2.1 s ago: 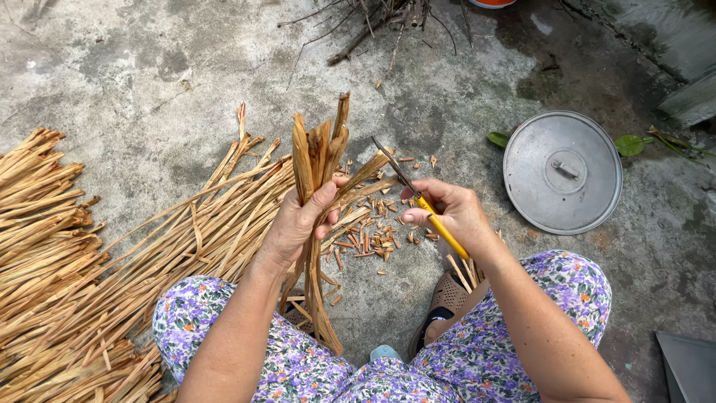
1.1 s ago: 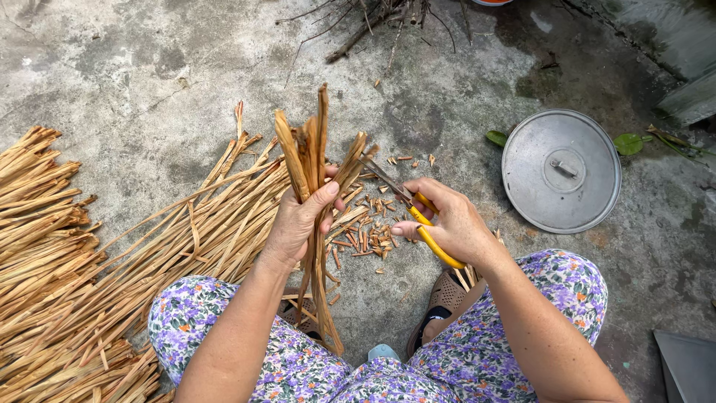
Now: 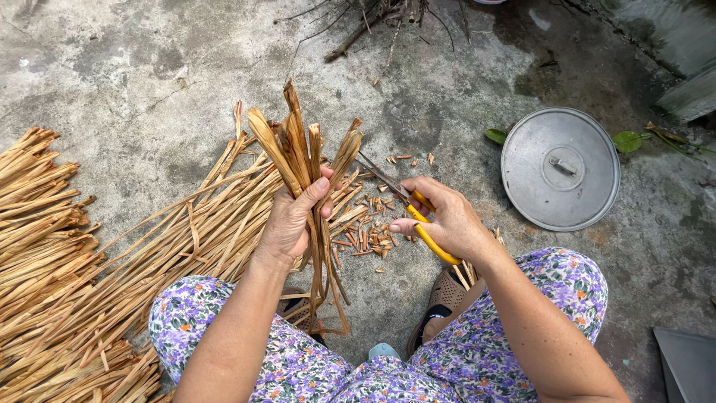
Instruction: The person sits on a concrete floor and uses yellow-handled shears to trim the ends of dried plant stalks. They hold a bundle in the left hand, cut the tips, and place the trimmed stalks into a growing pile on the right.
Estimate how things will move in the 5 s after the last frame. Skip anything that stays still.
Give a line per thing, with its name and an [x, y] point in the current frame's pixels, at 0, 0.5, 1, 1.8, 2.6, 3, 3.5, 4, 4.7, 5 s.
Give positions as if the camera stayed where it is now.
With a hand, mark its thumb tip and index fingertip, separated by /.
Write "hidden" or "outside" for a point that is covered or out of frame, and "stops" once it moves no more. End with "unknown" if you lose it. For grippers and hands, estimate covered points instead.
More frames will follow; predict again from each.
yellow-handled shears: [409, 206] [407, 208] [425, 192] [425, 196] [425, 172] [425, 166] [390, 200] [391, 197] [387, 209] [385, 206]
bundle of dried stalks: [311, 200] [321, 202] [311, 203] [325, 206] [349, 200] [352, 205] [345, 198] [347, 199] [338, 197] [341, 198]
left hand: [324, 182]/[329, 176] [337, 191]/[343, 184] [334, 194]/[340, 186] [351, 203]/[343, 214] [370, 195]/[371, 194] [377, 203]/[376, 193] [354, 184]/[359, 178] [358, 186]/[367, 182] [344, 176]/[351, 166] [346, 177]/[351, 169]
right hand: [390, 232]/[402, 191] [387, 234]/[399, 193] [401, 210]/[408, 191] [406, 215]/[416, 188] [398, 183]/[410, 159] [393, 178]/[408, 151] [365, 223]/[388, 174] [371, 207]/[378, 187] [364, 228]/[381, 195] [360, 227]/[381, 191]

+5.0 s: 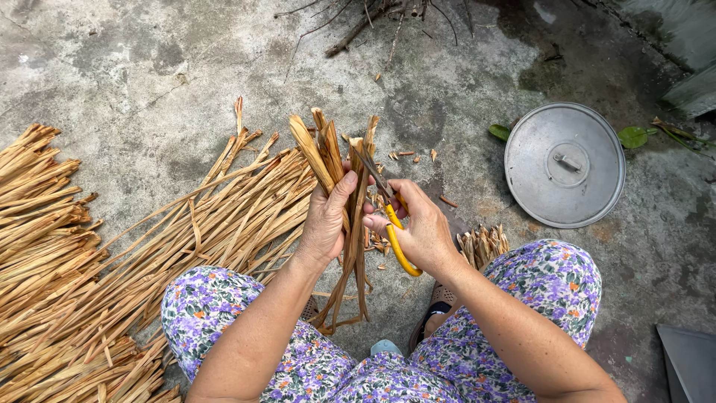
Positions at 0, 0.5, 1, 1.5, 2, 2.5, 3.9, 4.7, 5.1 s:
yellow-handled shears: [389, 205] [385, 200] [412, 186] [428, 163] [426, 167] [404, 204] [424, 176] [379, 201] [380, 200]
bundle of dried stalks: [345, 197] [352, 199] [353, 202] [369, 203] [341, 204] [321, 200] [350, 204] [340, 199] [339, 199]
left hand: [350, 176]/[355, 167] [360, 181]/[367, 179] [365, 185]/[374, 180] [378, 194]/[385, 180] [358, 195]/[360, 186] [341, 183]/[341, 179] [376, 201]/[375, 189] [355, 184]/[354, 179] [353, 183]/[352, 181]
right hand: [364, 226]/[386, 190] [359, 217]/[381, 185] [381, 195]/[395, 171] [399, 176]/[410, 154] [395, 179]/[406, 157] [384, 223]/[394, 193] [387, 192]/[402, 160] [353, 227]/[378, 175] [358, 215]/[374, 188]

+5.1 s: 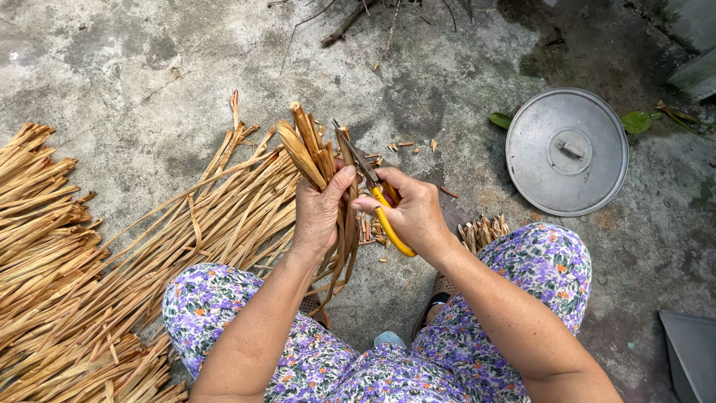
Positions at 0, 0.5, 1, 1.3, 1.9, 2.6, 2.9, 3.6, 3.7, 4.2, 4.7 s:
yellow-handled shears: [377, 189] [406, 180] [421, 150] [412, 173] [410, 182] [379, 187] [377, 188] [387, 182] [393, 178] [410, 184] [424, 154]
bundle of dried stalks: [336, 189] [353, 191] [348, 196] [315, 184] [310, 186] [342, 189] [342, 190] [350, 190] [351, 190] [366, 194] [372, 199]
left hand: [349, 173]/[349, 171] [373, 176]/[372, 170] [375, 193]/[373, 180] [343, 176]/[339, 165] [337, 176]/[335, 165] [357, 172]/[352, 160] [355, 172]/[352, 161] [363, 176]/[362, 171] [365, 176]/[367, 172] [386, 184]/[378, 168] [395, 201]/[386, 165]
right hand: [355, 205]/[371, 177] [376, 188]/[390, 161] [394, 166]/[400, 143] [388, 190]/[395, 155] [389, 199]/[400, 181] [350, 213]/[379, 159] [347, 214]/[378, 162] [363, 193]/[379, 168] [368, 187]/[384, 162] [379, 187]/[395, 160] [391, 168]/[403, 142]

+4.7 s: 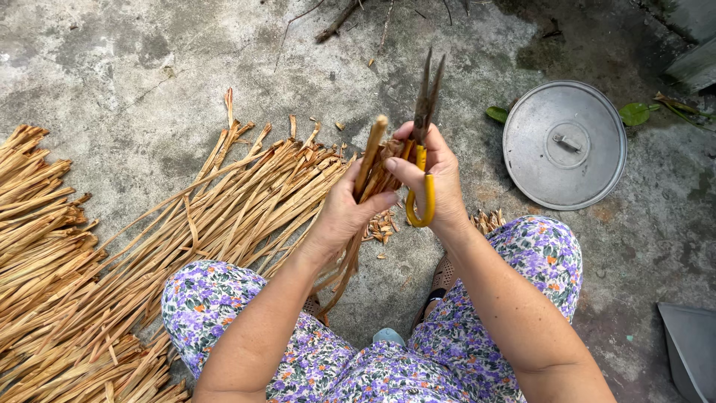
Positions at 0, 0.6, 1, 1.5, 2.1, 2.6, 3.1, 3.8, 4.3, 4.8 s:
yellow-handled shears: [420, 148] [436, 137] [422, 158] [403, 182] [410, 159] [381, 186] [378, 187] [403, 182] [415, 161] [426, 150]
bundle of dried stalks: [367, 194] [352, 199] [318, 185] [302, 182] [330, 194] [329, 186] [330, 188] [345, 203] [365, 191] [352, 210]
left hand: [391, 196]/[381, 159] [370, 195]/[371, 181] [342, 176]/[340, 167] [328, 169]/[326, 162] [362, 187]/[363, 175] [354, 172]/[350, 161] [351, 172]/[349, 166] [377, 202]/[366, 181] [390, 199]/[370, 177] [367, 200]/[375, 191]
right hand: [386, 162]/[398, 135] [403, 156]/[418, 128] [390, 176]/[402, 138] [387, 197]/[390, 181] [383, 176]/[391, 151] [356, 208]/[379, 156] [353, 204]/[374, 166] [392, 208]/[396, 155] [392, 177]/[401, 147] [407, 184]/[401, 150]

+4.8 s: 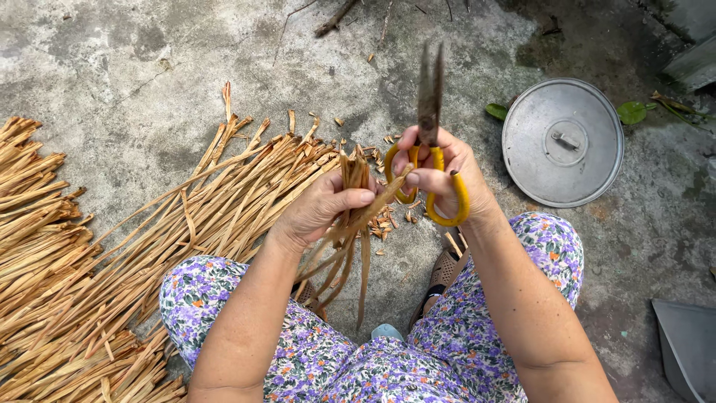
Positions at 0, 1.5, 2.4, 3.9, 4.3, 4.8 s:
yellow-handled shears: [427, 146] [373, 185] [391, 162] hidden [635, 309] [610, 271]
bundle of dried stalks: [352, 205] [332, 180] [338, 180] [697, 298] [637, 347] hidden
left hand: [368, 195]/[375, 187] [342, 159]/[336, 154] [354, 157]/[354, 157] [393, 198]/[389, 142] [311, 193]/[301, 172] [272, 207]/[259, 193]
right hand: [407, 180]/[402, 146] [353, 218]/[370, 156] [367, 181]/[379, 142] outside [630, 300]/[634, 268] [509, 251]/[515, 251]

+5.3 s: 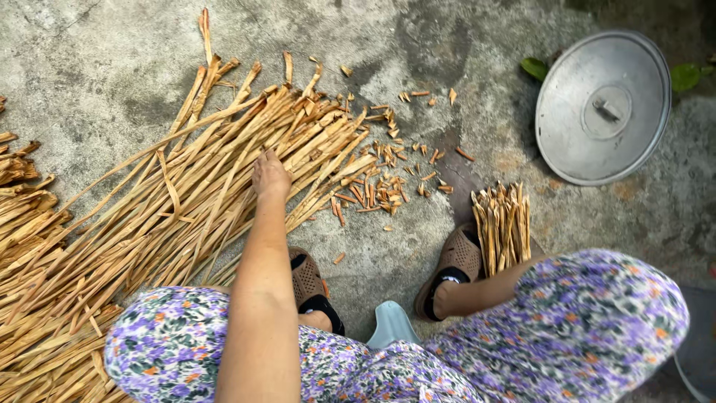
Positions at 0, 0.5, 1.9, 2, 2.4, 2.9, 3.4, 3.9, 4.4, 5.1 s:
yellow-handled shears: [673, 267] [661, 215] [587, 85] [576, 85] [625, 95] [580, 146] [550, 177] [532, 173] [531, 192] [516, 171]
bundle of dried stalks: hidden [297, 150] [427, 167] [429, 174] [364, 169] [342, 178] [323, 167] [319, 168] [329, 174] [348, 182]
left hand: [289, 170]/[270, 147] [295, 165]/[288, 159] [448, 188]/[455, 162] [450, 184]/[457, 157] [394, 166]/[394, 152] [373, 185]/[368, 186] [352, 170]/[349, 158] [354, 174]/[351, 151] [364, 176]/[360, 160] [383, 191]/[379, 166]
right hand: [666, 288]/[677, 263] [606, 240]/[613, 188] [553, 94]/[562, 66] [535, 109]/[541, 73] [597, 112]/[597, 63] [533, 184]/[556, 132] [515, 217]/[532, 159] [497, 206]/[516, 160] [496, 229]/[512, 171] [484, 189]/[489, 169]

